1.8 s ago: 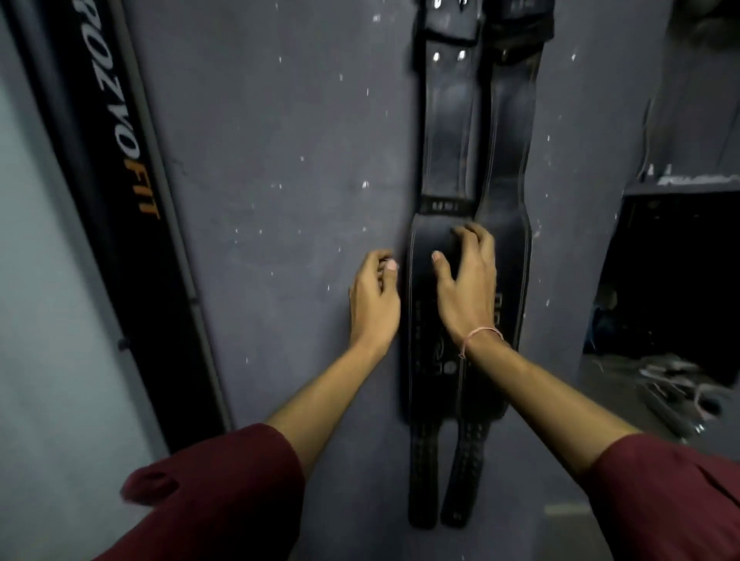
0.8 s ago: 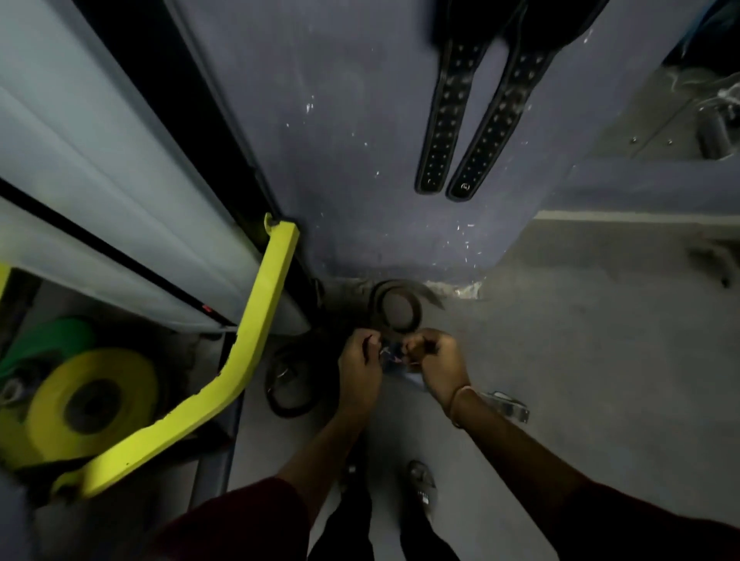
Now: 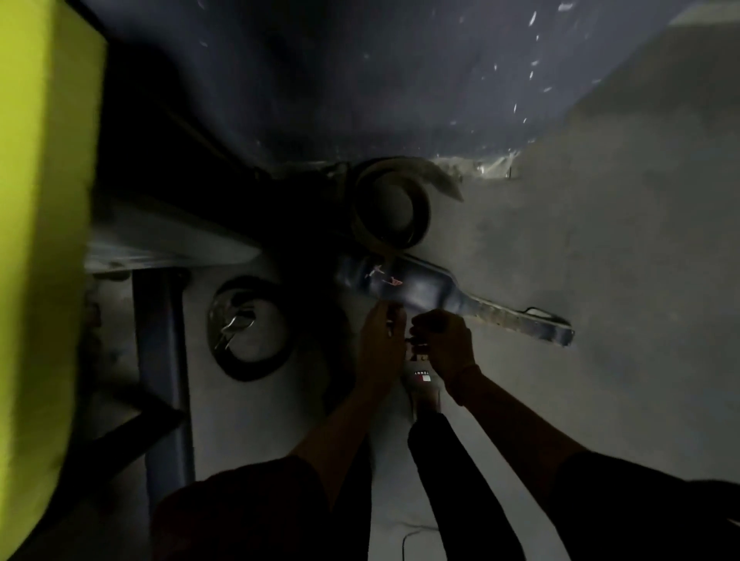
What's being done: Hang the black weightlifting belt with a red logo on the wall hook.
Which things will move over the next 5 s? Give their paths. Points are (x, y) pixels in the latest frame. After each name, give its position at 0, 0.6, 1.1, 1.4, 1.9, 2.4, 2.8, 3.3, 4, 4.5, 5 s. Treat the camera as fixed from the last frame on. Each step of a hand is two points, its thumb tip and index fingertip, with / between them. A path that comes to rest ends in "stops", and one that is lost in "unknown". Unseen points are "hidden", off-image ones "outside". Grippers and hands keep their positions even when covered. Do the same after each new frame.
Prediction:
black weightlifting belt with red logo: (393, 279) (393, 279) (369, 281) (382, 290) (459, 322) hidden hidden hidden hidden hidden hidden
left hand: (399, 312)/(400, 308) (346, 264)/(330, 265) (326, 257)/(313, 268) (323, 257)/(303, 267) (386, 267)/(368, 248) unknown
right hand: (423, 329)/(415, 325) (356, 266)/(353, 257) (334, 250)/(344, 225) (338, 251)/(351, 228) (438, 236)/(462, 226) unknown

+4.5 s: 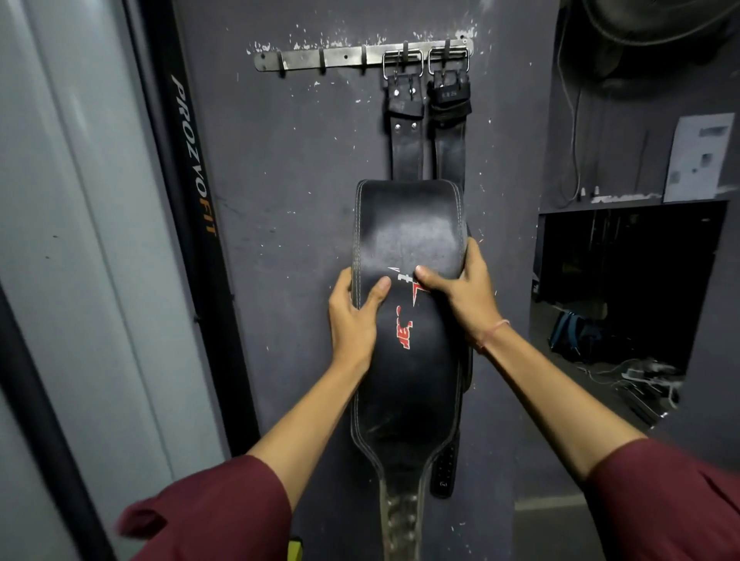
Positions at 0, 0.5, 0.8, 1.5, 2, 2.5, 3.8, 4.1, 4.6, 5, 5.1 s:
black weightlifting belt with red logo: (407, 304) (408, 308) (403, 310) (399, 274) (424, 329) (418, 380) (421, 488) (428, 519) (430, 514) (415, 522) (416, 522)
left hand: (386, 278)/(377, 274) (383, 271)/(375, 275) (382, 271)/(375, 271) (379, 304)/(370, 300) (392, 293)/(386, 281) (382, 272)/(376, 272) (383, 270)/(412, 309) (364, 261)/(388, 289) (406, 260)/(423, 265) (406, 261)/(418, 271) (406, 262)/(420, 265)
right hand: (416, 271)/(436, 245) (418, 321)/(429, 298) (409, 352)/(426, 311) (409, 293)/(422, 258) (433, 310)/(450, 303) (427, 414)/(444, 357) (414, 339)/(419, 308) (414, 394)/(413, 367) (436, 304)/(444, 322) (427, 344)/(435, 320) (434, 275)/(440, 261)

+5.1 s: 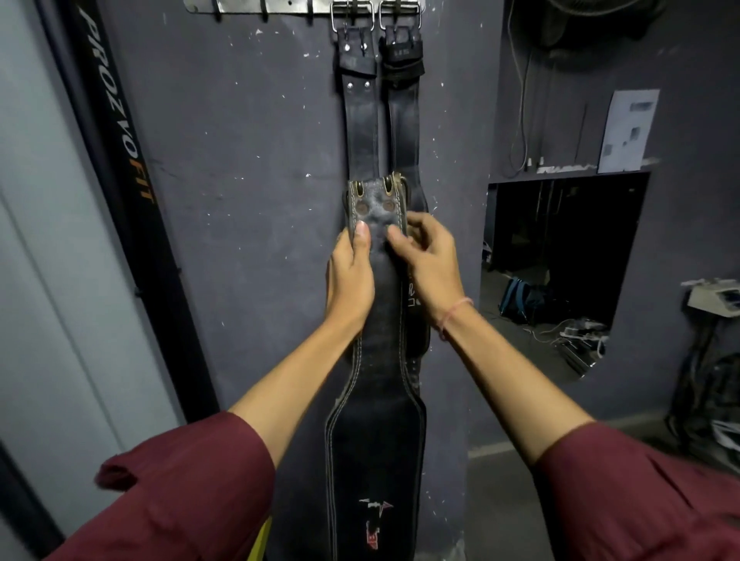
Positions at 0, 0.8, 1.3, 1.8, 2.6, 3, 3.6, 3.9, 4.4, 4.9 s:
black weightlifting belt with red logo: (375, 468) (405, 450) (387, 465) (376, 468) (365, 426) (347, 355) (329, 250) (319, 232) (313, 236) (329, 278)
left hand: (359, 224)/(374, 228) (384, 311)/(386, 303) (355, 205)/(367, 220) (338, 217)/(364, 234) (291, 181)/(315, 205) (266, 113)/(282, 142) (282, 9)/(291, 43) outside/(290, 23) (285, 10)/(292, 39) (285, 91)/(292, 98)
right hand: (387, 236)/(393, 222) (387, 249)/(384, 251) (383, 291)/(381, 280) (377, 288)/(373, 262) (356, 182)/(341, 198) (329, 118)/(312, 117) (332, 26)/(323, 38) (331, 8)/(328, 21) (337, 15)/(336, 18) (322, 88)/(328, 62)

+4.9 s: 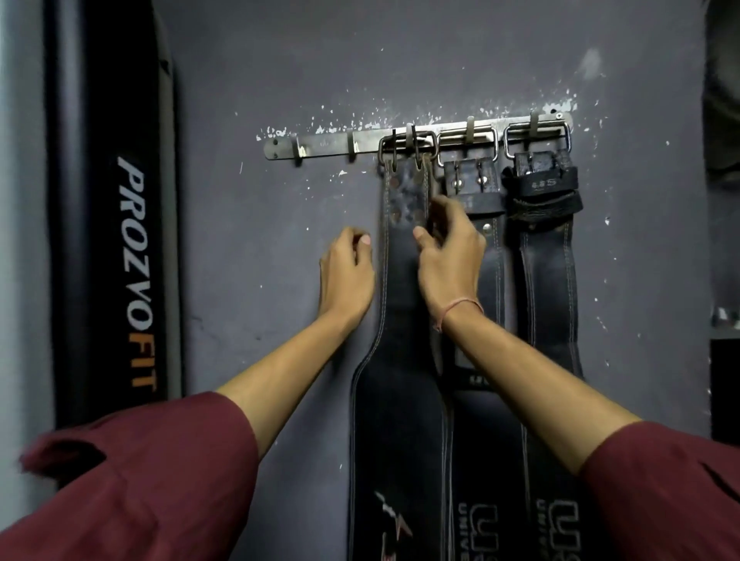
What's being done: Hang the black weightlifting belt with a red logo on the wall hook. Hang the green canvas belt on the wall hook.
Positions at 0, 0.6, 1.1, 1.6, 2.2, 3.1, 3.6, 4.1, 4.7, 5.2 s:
left hand: (364, 238)/(372, 245) (300, 556)/(316, 539) outside unknown
right hand: (417, 233)/(429, 199) outside/(374, 521) outside unknown

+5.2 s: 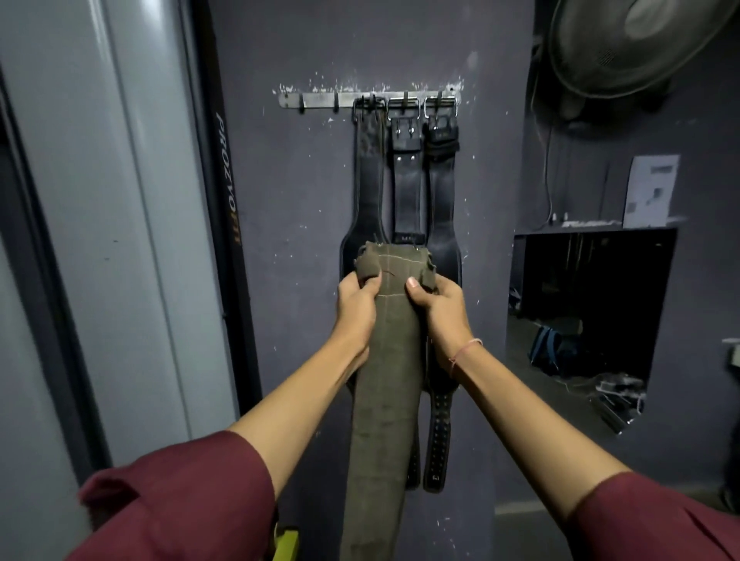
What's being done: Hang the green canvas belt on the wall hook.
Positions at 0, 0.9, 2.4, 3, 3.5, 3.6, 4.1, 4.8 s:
green canvas belt: (385, 399) (408, 373) (396, 366) (419, 359) (415, 366) (411, 362) (402, 381) (422, 405)
left hand: (379, 278)/(389, 274) (385, 234)/(391, 241) (386, 253)/(388, 270) (412, 330)/(415, 333) (400, 273)/(403, 260) (397, 274)/(397, 258) (398, 289)/(392, 266) (397, 306)/(395, 287)
right hand: (408, 281)/(401, 276) (416, 358)/(413, 342) (402, 277)/(403, 271) (426, 257)/(427, 254) (417, 313)/(420, 296) (414, 357)/(415, 336) (411, 283)/(411, 277) (414, 283)/(418, 283)

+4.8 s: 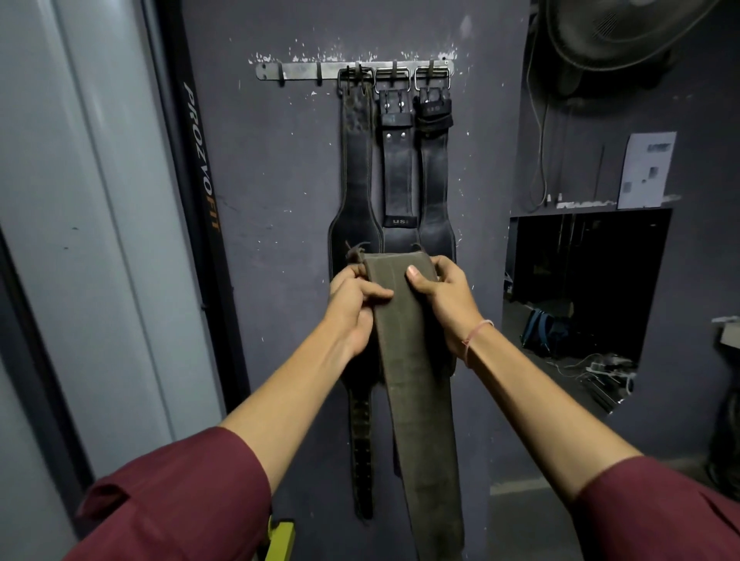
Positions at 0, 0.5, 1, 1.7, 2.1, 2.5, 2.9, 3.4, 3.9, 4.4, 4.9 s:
green canvas belt: (416, 399) (412, 390) (381, 383) (404, 382) (399, 360) (348, 311) (326, 245) (329, 201) (326, 195) (328, 221) (328, 221)
left hand: (389, 294)/(386, 274) (371, 242)/(383, 254) (376, 249)/(379, 244) (369, 246)/(384, 251) (346, 232)/(367, 244) (305, 190)/(321, 205) (284, 131)/(300, 148) (283, 73)/(297, 89) (289, 75)/(297, 97) (306, 138)/(301, 136) (317, 235)/(321, 233)
right hand: (406, 269)/(411, 269) (402, 286)/(409, 274) (390, 349)/(386, 337) (419, 237)/(412, 252) (424, 227)/(407, 238) (374, 191)/(360, 199) (349, 135)/(337, 141) (345, 71)/(336, 85) (346, 74)/(339, 92) (333, 136)/(339, 130) (345, 233)/(349, 229)

